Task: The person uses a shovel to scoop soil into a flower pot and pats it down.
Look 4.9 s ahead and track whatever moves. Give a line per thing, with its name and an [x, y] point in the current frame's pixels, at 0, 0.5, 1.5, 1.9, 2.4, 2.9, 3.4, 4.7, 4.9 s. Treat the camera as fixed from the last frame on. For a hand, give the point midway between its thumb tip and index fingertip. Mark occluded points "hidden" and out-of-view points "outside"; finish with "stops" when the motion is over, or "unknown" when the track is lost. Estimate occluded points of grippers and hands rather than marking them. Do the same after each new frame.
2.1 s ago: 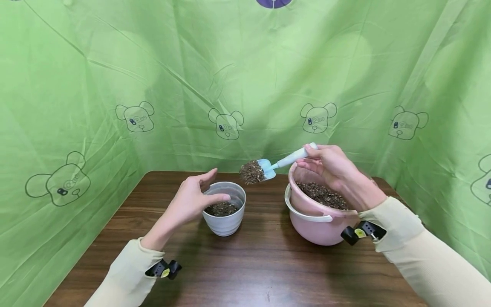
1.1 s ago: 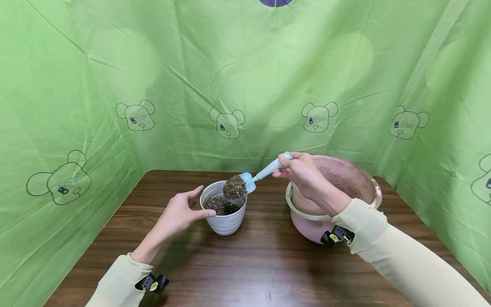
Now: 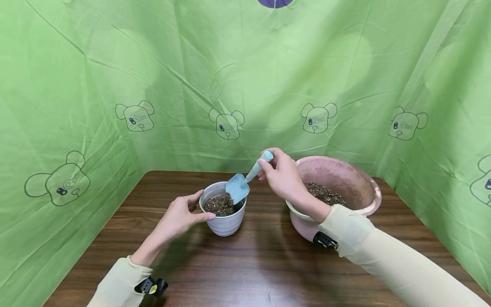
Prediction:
light blue plastic shovel: [248, 178] [242, 177] [298, 156] [343, 160] [351, 169] [349, 170] [342, 174] [336, 185] [336, 184]
left hand: [206, 203] [206, 203] [212, 190] [248, 184] [286, 187] [299, 187] stops
right hand: [258, 158] [247, 164] [327, 134] [373, 141] [371, 151] [363, 154] [351, 160] [346, 167] [345, 167]

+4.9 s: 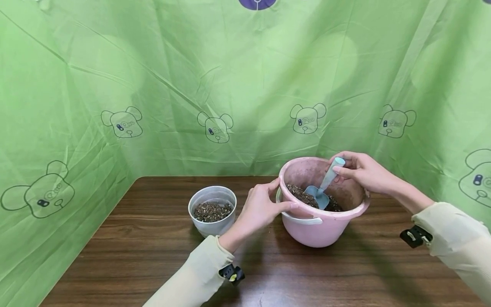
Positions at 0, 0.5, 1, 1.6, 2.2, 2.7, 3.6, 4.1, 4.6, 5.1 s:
light blue plastic shovel: [325, 185] [324, 188] [325, 188] [325, 189] [325, 191] [327, 192] [328, 188] [334, 182] [339, 175] [339, 170]
left hand: [288, 189] [289, 190] [291, 189] [291, 189] [290, 189] [290, 189] [290, 190] [289, 189] [275, 189] [268, 188]
right hand: [333, 168] [334, 168] [337, 168] [336, 168] [340, 168] [343, 171] [350, 169] [362, 165] [370, 162] [371, 158]

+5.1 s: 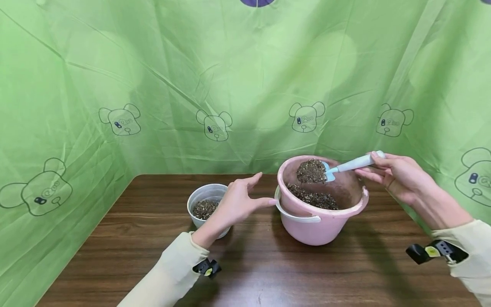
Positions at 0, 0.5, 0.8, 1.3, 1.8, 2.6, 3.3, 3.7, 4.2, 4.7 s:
light blue plastic shovel: [338, 168] [326, 163] [311, 160] [278, 161] [255, 168] [240, 177] [236, 182] [236, 181] [232, 180] [227, 178]
left hand: [267, 186] [253, 184] [237, 183] [206, 190] [193, 199] [195, 206] stops
right hand: [370, 157] [357, 150] [341, 145] [304, 143] [278, 150] [259, 159] [254, 163] [252, 161] [244, 161] [233, 168]

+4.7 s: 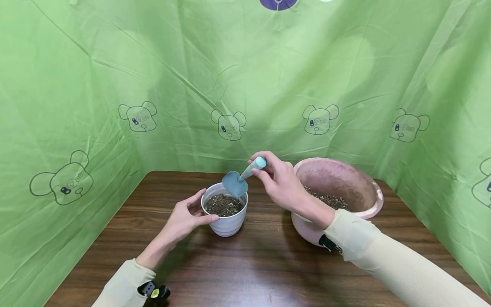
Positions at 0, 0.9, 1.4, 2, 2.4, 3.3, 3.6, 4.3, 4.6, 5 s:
light blue plastic shovel: [244, 176] [312, 156] [355, 166] [359, 175] [354, 181] [337, 192] stops
left hand: [209, 203] [209, 198] [252, 181] [303, 189] stops
right hand: [250, 167] [346, 137] [382, 150] [367, 158] [355, 163] [348, 168] [348, 166] [351, 171] [353, 171] [355, 171]

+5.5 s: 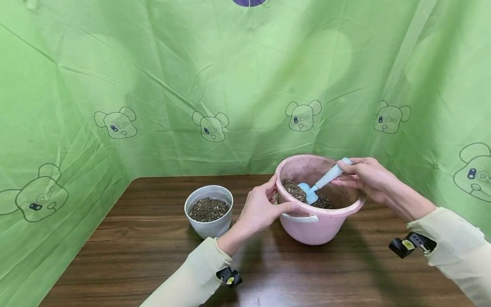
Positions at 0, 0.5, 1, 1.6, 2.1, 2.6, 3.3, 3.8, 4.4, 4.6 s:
light blue plastic shovel: [318, 185] [319, 183] [328, 175] [330, 168] [320, 160] [297, 156] [263, 162] [247, 170] [241, 175] [239, 177]
left hand: [287, 187] [287, 187] [278, 186] [258, 189] [235, 188] [212, 187] [189, 196] [189, 204] [191, 208] [191, 208]
right hand: [335, 168] [338, 167] [352, 160] [358, 154] [348, 145] [323, 139] [286, 143] [268, 151] [257, 154] [254, 155]

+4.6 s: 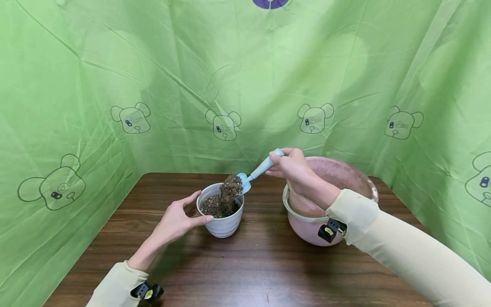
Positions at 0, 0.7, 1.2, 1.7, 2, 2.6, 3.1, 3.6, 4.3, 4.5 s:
light blue plastic shovel: [252, 176] [243, 173] [239, 173] [264, 162] [300, 155] [338, 164] [323, 172] [335, 177] [330, 180] [329, 182]
left hand: [204, 204] [204, 204] [204, 204] [204, 204] [204, 199] [250, 188] [297, 193] [300, 192] stops
right hand: [268, 155] [248, 156] [246, 159] [286, 141] [328, 134] [359, 147] [338, 158] [350, 159] [332, 167] [332, 169]

